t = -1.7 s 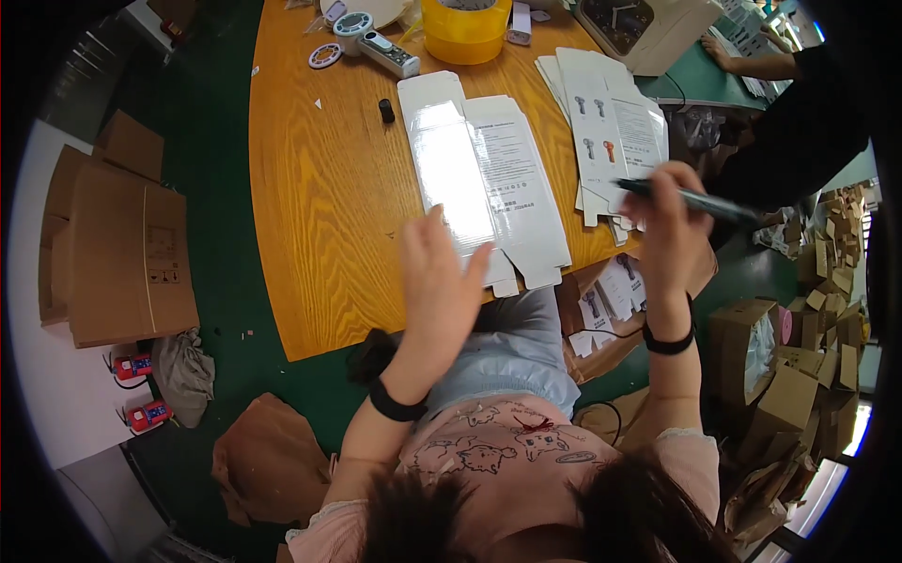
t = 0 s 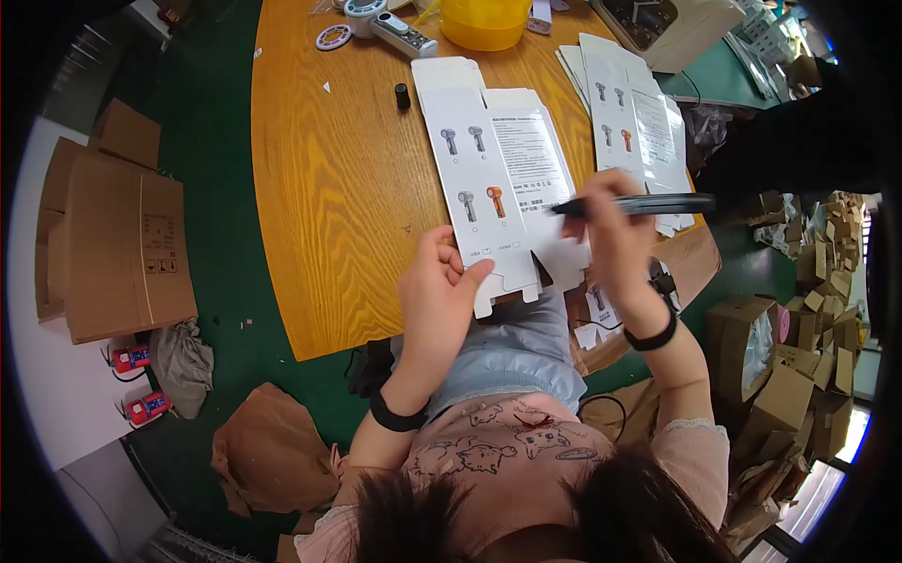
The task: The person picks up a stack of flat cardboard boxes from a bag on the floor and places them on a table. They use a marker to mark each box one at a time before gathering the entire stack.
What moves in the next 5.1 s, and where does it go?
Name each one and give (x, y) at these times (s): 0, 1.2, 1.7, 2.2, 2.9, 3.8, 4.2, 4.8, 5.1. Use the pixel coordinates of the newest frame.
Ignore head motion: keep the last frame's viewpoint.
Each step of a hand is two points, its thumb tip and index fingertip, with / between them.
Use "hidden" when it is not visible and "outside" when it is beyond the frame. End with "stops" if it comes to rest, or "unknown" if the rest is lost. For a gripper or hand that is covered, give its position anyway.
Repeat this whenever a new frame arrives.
black permanent marker: (631, 205) (610, 138) (540, 151) (558, 233) (687, 227) (613, 151) (540, 155) (557, 218) (529, 242)
flat white printed box: (499, 190) (628, 125) (628, 125) (628, 125) (628, 125) hidden hidden hidden hidden
flat white printed box: hidden (496, 181) (496, 181) (496, 181) (499, 194) (611, 116) stops
right hand: (583, 200)/(581, 204) (563, 142)/(565, 150) (496, 155)/(501, 164) (516, 229)/(519, 231) (668, 203)/(651, 207) (572, 150)/(571, 159) (498, 159)/(504, 166) (512, 214)/(515, 217) (488, 253)/(491, 249)

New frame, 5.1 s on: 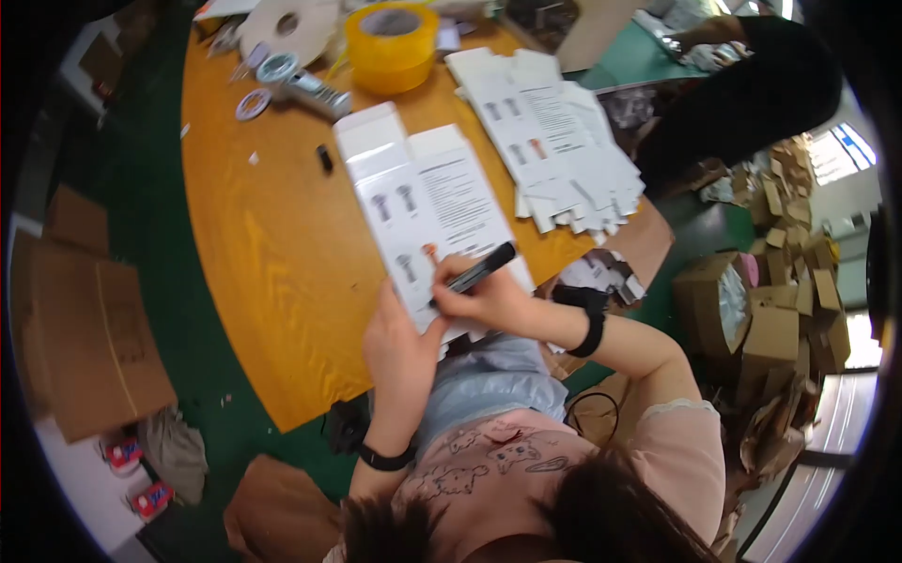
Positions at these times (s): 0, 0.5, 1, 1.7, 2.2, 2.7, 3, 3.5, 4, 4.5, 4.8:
black permanent marker: (474, 273) (677, 248) (649, 228) (464, 196) (496, 197) (484, 285) (522, 308) (604, 344) (627, 238) (660, 372) (645, 387)
flat white printed box: (430, 222) (405, 215) (537, 133) (537, 133) (537, 133) (537, 133) (537, 133) (537, 133) hidden hidden hidden
flat white printed box: hidden (430, 229) (430, 229) (430, 229) (430, 229) (430, 229) (430, 229) (487, 262) (567, 137) (556, 125) (556, 125)
left hand: (446, 320)/(399, 278) (411, 308)/(353, 270) (454, 295)/(394, 249) (462, 335)/(413, 299) (460, 337)/(410, 296) (459, 337)/(410, 294) (448, 330)/(402, 288) (378, 309)/(368, 280) (346, 335)/(330, 276) (313, 163)/(312, 147) (363, 85)/(361, 60)
right hand: (436, 292)/(439, 288) (659, 225)/(640, 228) (629, 206)/(617, 210) (425, 211)/(433, 213) (445, 208)/(447, 213) (445, 303)/(449, 298) (490, 300)/(485, 282) (573, 332)/(578, 336) (604, 233)/(611, 203) (663, 351)/(658, 335) (648, 368)/(648, 352)

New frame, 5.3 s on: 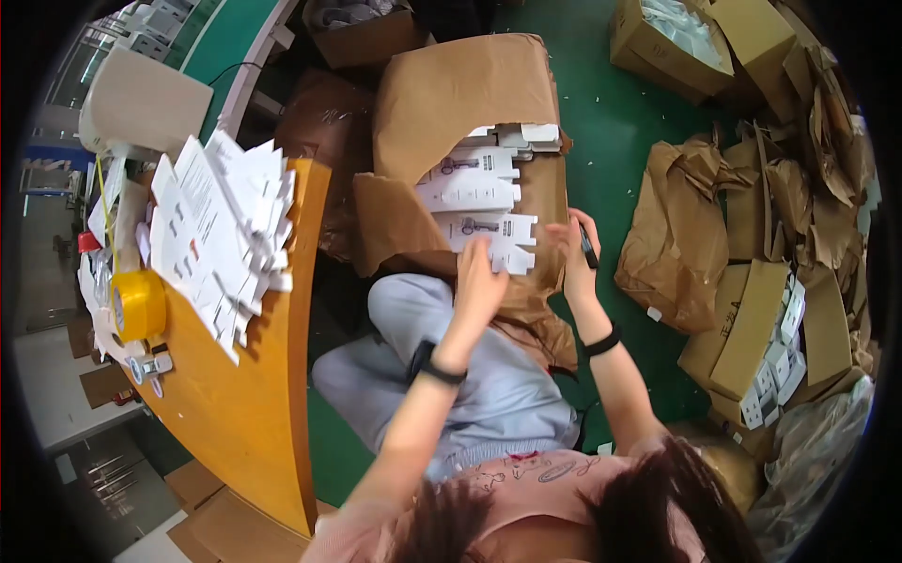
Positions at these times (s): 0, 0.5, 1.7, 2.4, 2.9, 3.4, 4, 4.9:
black permanent marker: (586, 245) (564, 233) (537, 213) (577, 512) (238, 370) (245, 408) (213, 375) (195, 352)
stack of flat white boxes: (468, 182) (463, 177) (473, 177) (410, 424) (225, 434) (233, 416) (222, 419) (222, 419)
left hand: (494, 269)/(481, 241) (465, 213)/(480, 172) (441, 197)/(427, 188) (325, 415)/(370, 340) (209, 467)/(201, 432) (230, 434)/(221, 432) (243, 497)/(225, 492) (221, 492)/(204, 485)
right hand: (575, 223)/(566, 214) (552, 218)/(555, 212) (510, 192)/(527, 191) (537, 489)/(545, 518) (220, 393)/(198, 351) (276, 431)/(222, 407) (212, 397)/(181, 353) (193, 379)/(174, 337)

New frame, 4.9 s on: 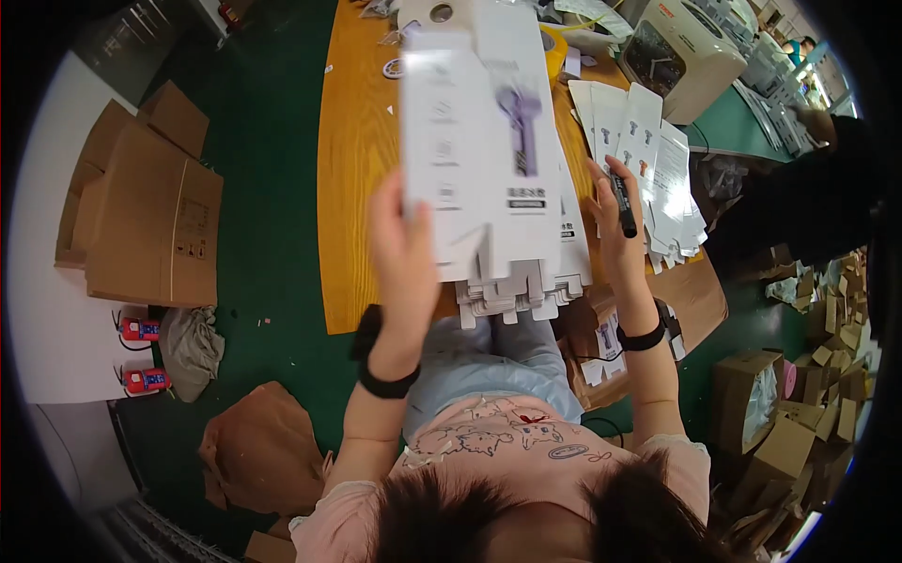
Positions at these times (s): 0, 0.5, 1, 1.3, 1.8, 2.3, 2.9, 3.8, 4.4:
black permanent marker: (622, 201) (569, 218) (590, 205) (570, 227) (579, 217) (639, 225) (596, 209) (558, 183) (541, 261)
stack of flat white boxes: (528, 246) (498, 210) (504, 220) stops
flat white printed box: hidden hidden hidden hidden (503, 213) (347, 148) (514, 212) (518, 222) (518, 222)
left hand: (432, 212)/(414, 178) (475, 205)/(473, 192) (523, 246)/(488, 190) (452, 266)/(410, 224) (453, 237)/(437, 219) (336, 212)/(317, 184) (491, 254)/(475, 205) (483, 293)/(461, 257) (467, 283)/(461, 261)
right hand: (589, 191)/(605, 161) (537, 225)/(554, 176) (562, 196)/(569, 167) (537, 222)/(554, 185) (553, 207)/(568, 175) (613, 197)/(620, 174) (563, 193)/(569, 163) (515, 187)/(522, 195) (492, 272)/(499, 270)

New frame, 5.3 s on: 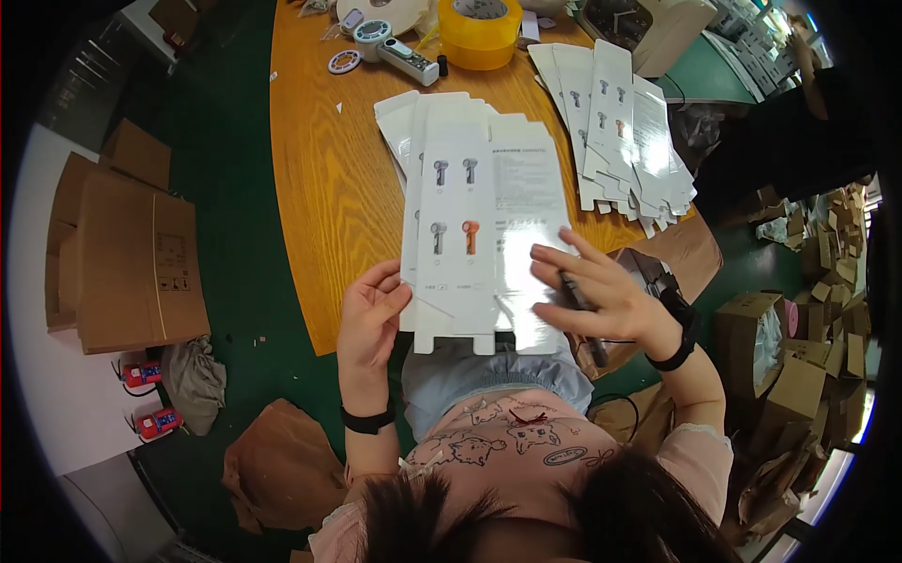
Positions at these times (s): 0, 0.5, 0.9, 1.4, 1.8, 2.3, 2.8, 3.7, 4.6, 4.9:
black permanent marker: (584, 315) (722, 221) (722, 225) (642, 270) (723, 202) (702, 517) (573, 160) (531, 222) (708, 192) (580, 174)
flat white printed box: (492, 228) (651, 121) (628, 109) stops
flat white printed box: hidden (491, 179) (491, 179) (491, 179) (491, 179) (491, 179) (491, 179) (491, 179) (524, 119) (522, 136)
left hand: (407, 280)/(412, 258) (484, 267)/(470, 236) (490, 288)/(476, 242) (354, 308)/(314, 255) (358, 314)/(339, 254) (357, 300)/(344, 247) (462, 264)/(432, 239) (466, 286)/(443, 286) (554, 208)/(520, 181) (499, 244)/(459, 191)
right hand: (553, 314)/(535, 306) (696, 194)/(708, 180) (695, 211)/(695, 172) (649, 257)/(643, 201) (735, 178)/(721, 141) (734, 460)/(733, 422) (517, 150)/(521, 145) (481, 214)/(488, 220) (681, 163)/(675, 173) (572, 147)/(569, 130)

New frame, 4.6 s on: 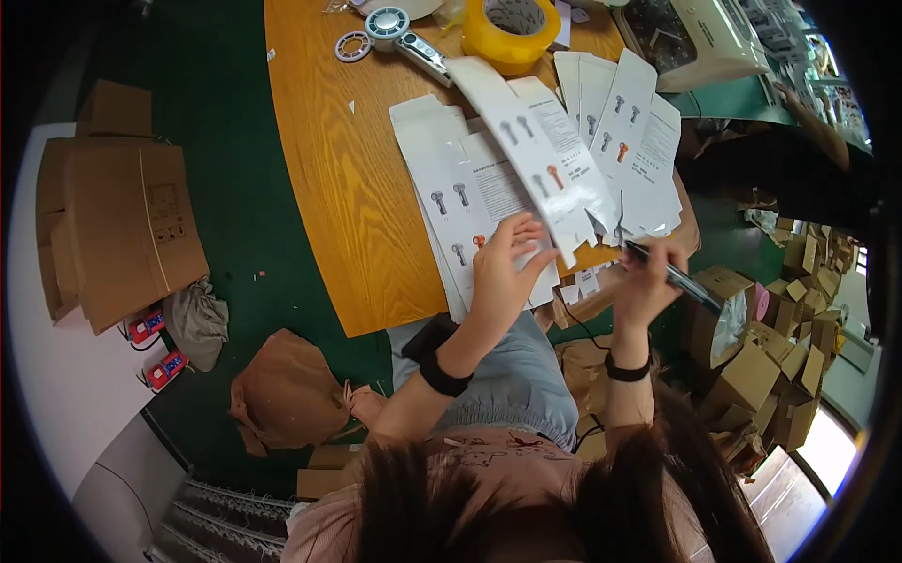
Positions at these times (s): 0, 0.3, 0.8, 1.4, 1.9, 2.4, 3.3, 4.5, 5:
black permanent marker: (674, 276) (578, 208) (581, 236) (511, 207) (506, 280) (668, 286) (518, 212) (693, 293) (605, 247)
flat white printed box: (538, 158) (533, 160) (581, 166) stops
flat white printed box: (483, 222) (483, 222) (482, 216) (479, 212) (479, 212) (484, 215) (583, 133) stops
flat white printed box: hidden hidden hidden hidden hidden hidden (483, 216) (505, 202) (545, 133)
left hand: (548, 251)/(525, 219) (498, 259)/(471, 218) (464, 277)/(431, 243) (465, 277)/(432, 243) (459, 291)/(440, 262) (473, 316)/(448, 277) (468, 291)/(447, 281) (472, 314)/(445, 285) (475, 284)/(434, 252)
right hand: (662, 245)/(655, 248) (576, 181)/(578, 163) (547, 215)/(556, 185) (472, 205)/(480, 205) (463, 278)/(471, 276) (654, 262)/(645, 264) (477, 205)/(486, 207) (680, 267)/(676, 271) (580, 193)/(585, 175)

